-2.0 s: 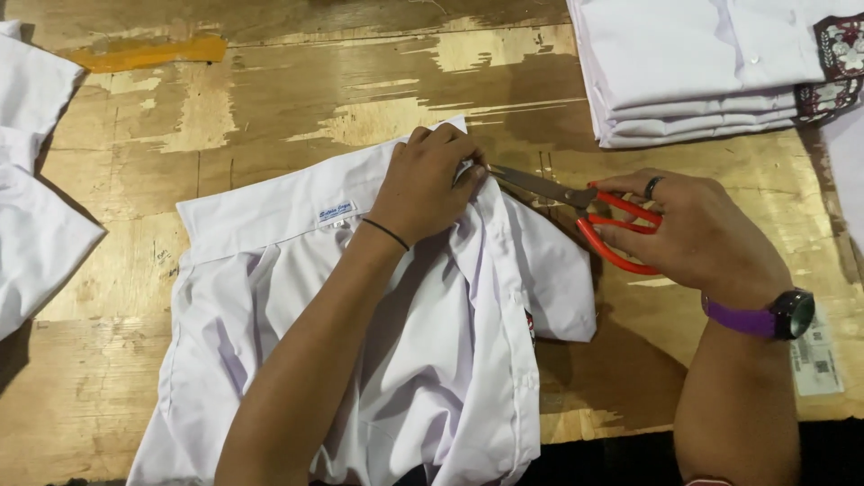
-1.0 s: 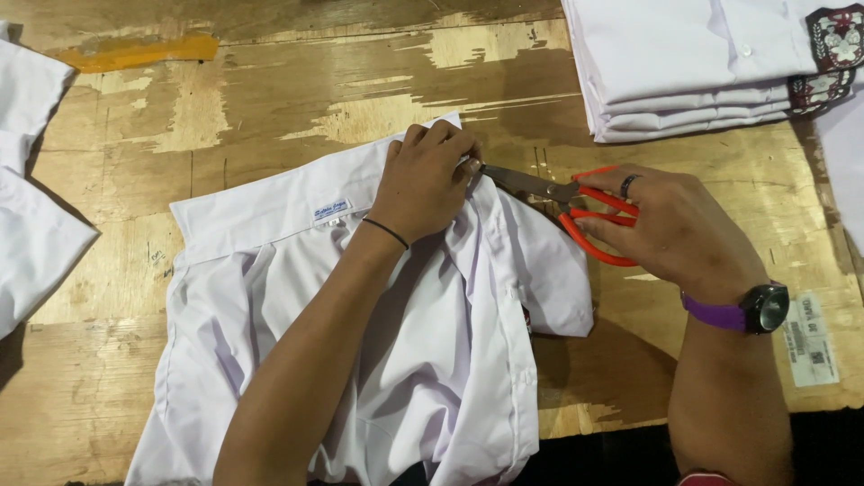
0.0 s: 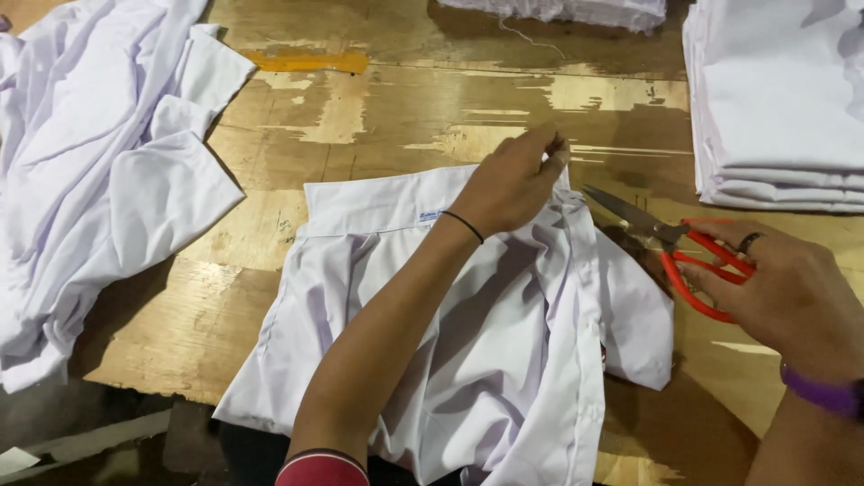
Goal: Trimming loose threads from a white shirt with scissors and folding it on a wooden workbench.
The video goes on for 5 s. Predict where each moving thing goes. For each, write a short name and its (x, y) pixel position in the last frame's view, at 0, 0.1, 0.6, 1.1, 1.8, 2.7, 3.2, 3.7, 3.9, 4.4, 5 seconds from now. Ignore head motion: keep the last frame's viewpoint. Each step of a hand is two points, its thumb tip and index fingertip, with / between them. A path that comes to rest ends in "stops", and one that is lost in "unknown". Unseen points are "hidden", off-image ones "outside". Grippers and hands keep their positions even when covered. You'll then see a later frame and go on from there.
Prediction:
white collared shirt: (452, 324) (451, 323) (451, 323) (431, 325) (443, 313) (457, 325) (446, 323) (453, 325) (452, 326) (448, 319) (442, 318)
red-handled scissors: (671, 236) (676, 234) (637, 212) (372, 219) (401, 181) (437, 226) (436, 224) (440, 213) (439, 212) (456, 196) (488, 154)
left hand: (560, 151)/(556, 164) (523, 106)/(525, 121) (264, 154)/(262, 141) (272, 212)/(277, 219) (297, 220)/(300, 207) (353, 259)/(351, 233) (337, 220)/(334, 223) (370, 234)/(365, 218) (362, 239)/(361, 231) (344, 205)/(349, 211) (328, 204)/(319, 200)
right hand: (690, 273)/(695, 231) (693, 267)/(701, 223) (648, 250)/(660, 199) (392, 244)/(376, 204) (407, 203)/(410, 165) (449, 251)/(442, 210) (449, 250)/(441, 208) (450, 239)/(447, 199) (448, 238)/(449, 198) (455, 224)/(467, 183) (489, 180)/(501, 134)

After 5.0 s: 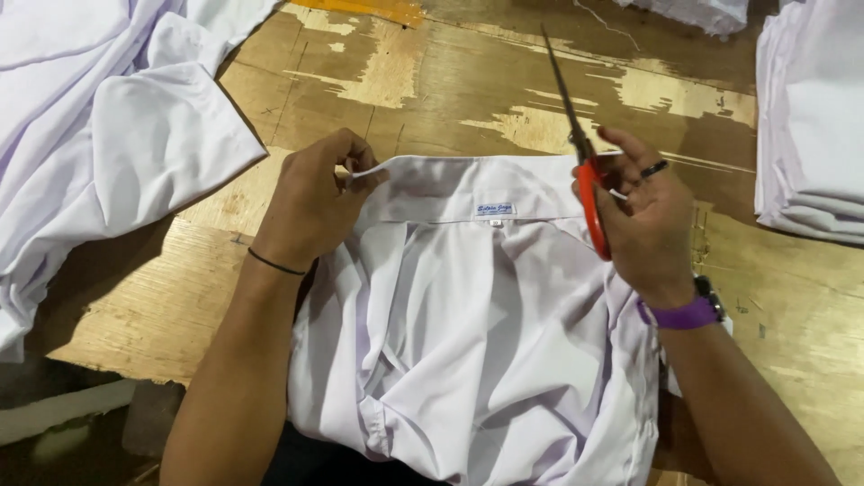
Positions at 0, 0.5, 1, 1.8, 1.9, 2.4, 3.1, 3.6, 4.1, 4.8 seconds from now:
red-handled scissors: (582, 149) (685, 162) (699, 169) stops
left hand: (377, 178)/(369, 174) (380, 200)/(372, 136) (374, 192)/(369, 146) (333, 188)/(357, 182) (314, 199)/(353, 182) (364, 186)/(367, 179) (357, 178)/(358, 171) stops
right hand: (582, 179)/(604, 127) (696, 190)/(704, 180) (599, 194)/(625, 179) (630, 218)/(621, 224) (638, 218)/(622, 224) (608, 232)/(598, 198) (622, 233)/(605, 189) stops

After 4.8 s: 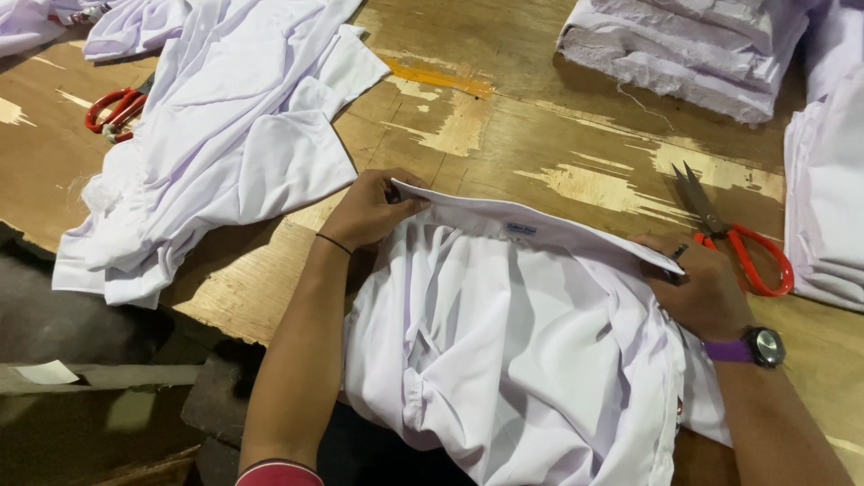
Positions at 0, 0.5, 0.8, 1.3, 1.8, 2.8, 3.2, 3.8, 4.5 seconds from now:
white collared shirt: (516, 340) (516, 341) (515, 342) (515, 341) (517, 347) (541, 306) (521, 246) (503, 225) (493, 243)
left hand: (429, 205)/(427, 196) (428, 212)/(437, 204) (428, 208)/(437, 201) (430, 214)/(431, 185) (430, 211)/(428, 187) (455, 155)/(459, 155) (448, 65)/(442, 68) (445, 97)/(442, 27) (465, 238)/(488, 189)
right hand: (654, 275)/(638, 238) (637, 274)/(633, 241) (639, 269)/(635, 240) (651, 244)/(642, 231) (676, 229)/(674, 220) (698, 217)/(701, 245) (691, 100)/(692, 121) (575, 154)/(578, 142) (764, 343)/(762, 318)

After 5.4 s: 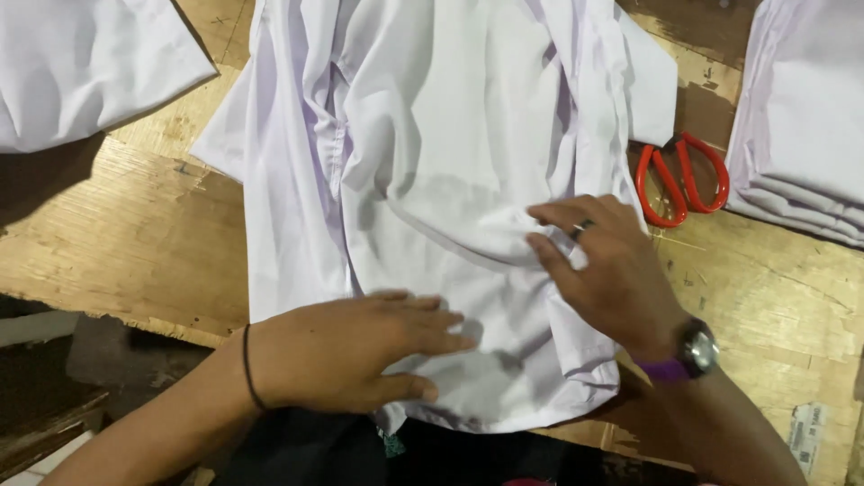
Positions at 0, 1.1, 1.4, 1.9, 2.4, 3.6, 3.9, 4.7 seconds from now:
white collared shirt: (435, 175) (447, 199) (471, 224) (452, 210) (447, 220) (467, 125) (463, 129) (439, 105)
left hand: (433, 390)/(474, 339) (426, 334)/(422, 344) (504, 474)/(593, 468) (446, 219)/(449, 218) (446, 216)/(452, 216) (375, 137)/(359, 70) (366, 207)/(365, 119) (261, 440)/(269, 439)
right hand: (529, 244)/(532, 211) (594, 485)/(589, 483) outside outside/(479, 455) (484, 438)/(501, 438) (547, 279)/(556, 234) (486, 287)/(480, 262) (485, 86)/(485, 87)

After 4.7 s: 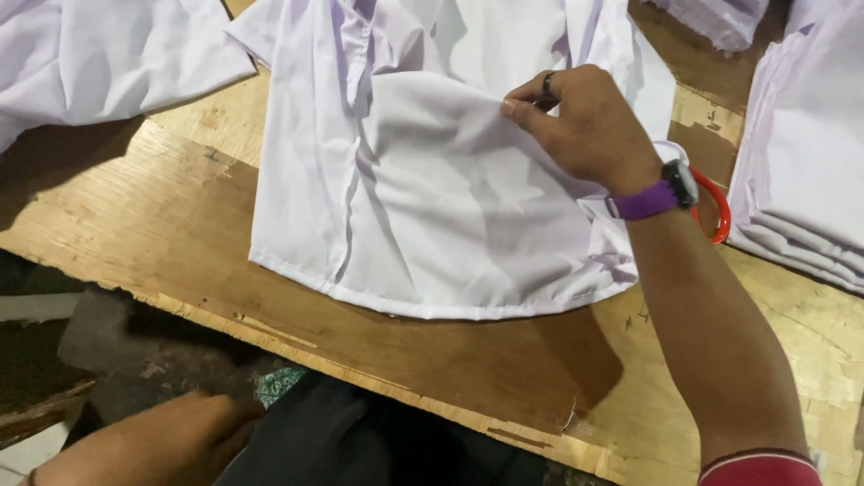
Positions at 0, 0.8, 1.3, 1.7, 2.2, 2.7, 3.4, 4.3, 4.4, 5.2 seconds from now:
white collared shirt: (459, 121) (474, 155) (474, 162) (474, 162) (475, 156) (479, 154) (479, 154) (459, 146) (460, 151) (444, 177)
red-handled scissors: (710, 203) (710, 203) (710, 203) (710, 203) (710, 203) (710, 203) (720, 212) (691, 208) (697, 204) (564, 340)
left hand: (250, 431)/(258, 432) (395, 315)/(393, 315) (266, 335)/(246, 360) (319, 314)/(337, 267) (429, 301)/(429, 301) (354, 342)/(352, 356) (368, 423)/(337, 424) (398, 281)/(417, 238) (396, 276)/(419, 249) (449, 301)/(444, 303)
right hand: (505, 104)/(505, 105) (609, 450)/(622, 419) (525, 443)/(557, 447) (561, 371)/(566, 358) (502, 326)/(503, 315) (751, 271)/(752, 274) (724, 206)/(735, 185) (677, 231)/(705, 242) (695, 233)/(723, 213) (592, 394)/(572, 320)

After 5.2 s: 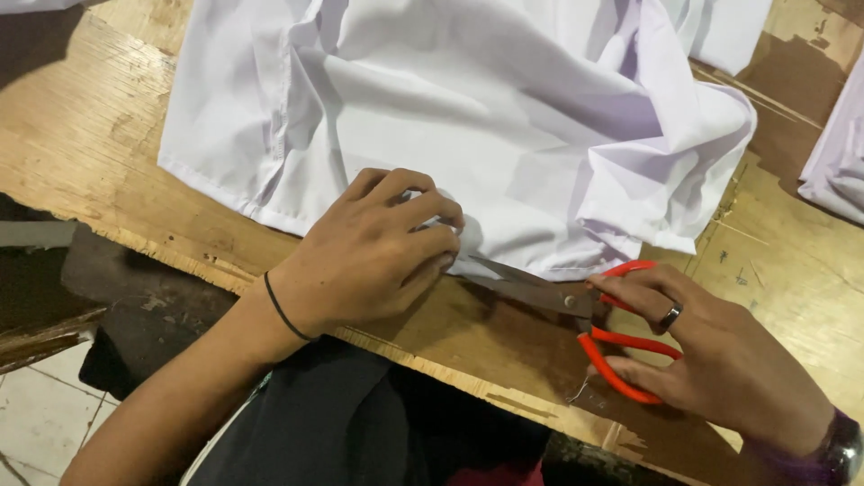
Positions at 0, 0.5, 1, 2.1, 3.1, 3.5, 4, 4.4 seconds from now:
white collared shirt: (452, 94) (458, 100) (465, 93) (468, 101) (474, 103) stops
red-handled scissors: (586, 305) (575, 298) (571, 291) (588, 282) (567, 291) (561, 292) (555, 291) (584, 285)
left hand: (449, 251)/(444, 253) (450, 247)/(448, 248) (441, 244)/(449, 251) (151, 263)/(63, 202) (440, 244)/(444, 253) (430, 243)/(449, 253) (432, 240)/(439, 248) (445, 259)/(447, 249)
right hand: (611, 365)/(597, 280) (602, 345)/(595, 278) (592, 338)/(582, 269) (609, 327)/(604, 259) (593, 336)/(576, 265) (588, 335)/(571, 264) (581, 333)/(565, 266) (609, 334)/(600, 259)

